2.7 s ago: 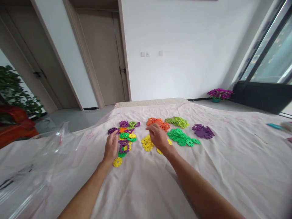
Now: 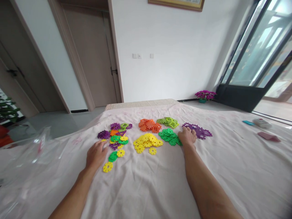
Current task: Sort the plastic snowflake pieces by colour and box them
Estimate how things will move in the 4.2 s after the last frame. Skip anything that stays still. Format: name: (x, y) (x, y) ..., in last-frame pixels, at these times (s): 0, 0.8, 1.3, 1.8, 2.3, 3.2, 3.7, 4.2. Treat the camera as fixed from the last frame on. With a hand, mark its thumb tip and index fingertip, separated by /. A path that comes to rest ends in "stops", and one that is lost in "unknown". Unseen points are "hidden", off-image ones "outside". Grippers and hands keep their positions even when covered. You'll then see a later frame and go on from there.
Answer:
yellow snowflake piece: (121, 153) (121, 152) (132, 141) hidden hidden hidden hidden hidden
green snowflake piece: (113, 156) (113, 156) (113, 156) (113, 156) (112, 157) (123, 145) (162, 128) hidden
right hand: (182, 132)/(183, 128) (121, 158)/(120, 150) (133, 139)/(132, 139) (139, 137)/(138, 137) (116, 165)/(110, 155) (127, 146)/(124, 144) (165, 128)/(162, 126) (148, 131)/(143, 130)

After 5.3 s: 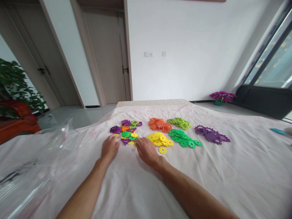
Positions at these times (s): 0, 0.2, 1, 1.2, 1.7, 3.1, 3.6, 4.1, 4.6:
green snowflake piece: (134, 138) (134, 138) (134, 138) (134, 138) (134, 138) (133, 139) (132, 138) (143, 129) (170, 127)
right hand: (136, 145)/(133, 143) (146, 136)/(143, 134) (138, 137)/(135, 134) (135, 135)/(135, 135) (138, 136)/(137, 136) (135, 142)/(135, 138) (136, 140)/(135, 141) (145, 129)/(146, 131) (173, 127)/(172, 130)

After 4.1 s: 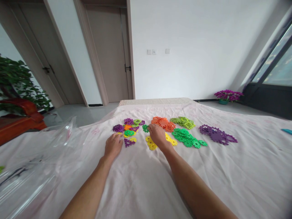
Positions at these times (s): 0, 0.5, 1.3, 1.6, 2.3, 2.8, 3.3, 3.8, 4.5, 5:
green snowflake piece: (146, 128) (174, 126) hidden hidden hidden hidden hidden hidden hidden hidden
purple triangular snowflake piece: (129, 143) (129, 143) (129, 143) (129, 143) (134, 141) (141, 129) (158, 118) (159, 119) (172, 120) (209, 126)
left hand: (121, 139)/(122, 135) (121, 139)/(122, 135) (124, 140)/(124, 137) (128, 142)/(128, 137) (129, 140)/(129, 140) (128, 140)/(130, 140) (127, 141)/(130, 141) (135, 150)/(139, 143) (133, 145)/(137, 140) (133, 145)/(136, 139)
right hand: (148, 128)/(149, 130) (177, 127)/(176, 129) (164, 126)/(164, 129) (148, 135)/(145, 134) (138, 144)/(138, 144) (146, 132)/(146, 133) (161, 123)/(160, 125) (161, 124)/(160, 126) (173, 124)/(172, 125) (210, 129)/(211, 128)

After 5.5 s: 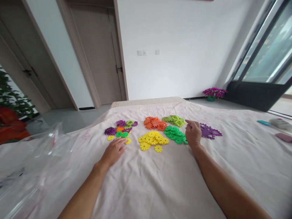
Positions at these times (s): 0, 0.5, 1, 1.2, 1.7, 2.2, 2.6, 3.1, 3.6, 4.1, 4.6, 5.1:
pile of mixed-colour snowflake pieces: (120, 129) (120, 129) (120, 129) (120, 129) (121, 128) (119, 130) (115, 134) (113, 142) (118, 142) stops
left hand: (125, 147)/(129, 140) (122, 144)/(126, 139) (119, 145)/(122, 140) (118, 145)/(121, 141) (129, 136)/(125, 127) (138, 126)/(135, 121) (132, 129)/(128, 127) (122, 135)/(117, 131) (115, 140)/(112, 134) (109, 136)/(109, 133) (109, 139)/(110, 134) (109, 139)/(110, 134)
right hand: (189, 125)/(185, 121) (146, 149)/(141, 148) (146, 152)/(141, 151) (147, 152)/(142, 152) (149, 152)/(145, 151) (150, 152)/(145, 151) (150, 151)/(146, 151) (151, 150)/(147, 151) (151, 151)/(147, 151) (150, 151)/(146, 151) (143, 146)/(140, 146) (125, 139)/(129, 135)

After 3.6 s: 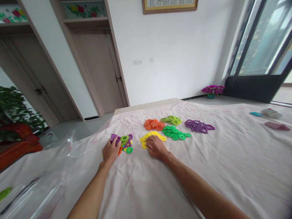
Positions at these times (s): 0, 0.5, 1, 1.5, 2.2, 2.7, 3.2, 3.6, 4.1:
lime green snowflake piece: hidden (128, 139) (128, 139) (128, 138) (148, 124) (172, 120) (170, 120) stops
right hand: (150, 148)/(147, 149) (149, 148)/(146, 149) (143, 144)/(140, 144) (128, 140)/(131, 137) (149, 125)/(149, 123) (172, 120)/(175, 118) (173, 123)/(172, 119) (169, 122)/(173, 123) (170, 122)/(171, 121)

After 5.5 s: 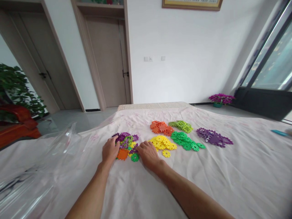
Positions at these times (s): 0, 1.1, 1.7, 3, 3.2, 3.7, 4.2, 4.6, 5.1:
right hand: (138, 152)/(138, 153) (137, 156)/(135, 154) (138, 154)/(137, 153) (140, 158)/(136, 152) (138, 157)/(136, 155) (142, 151)/(138, 148) (140, 152)/(138, 150) stops

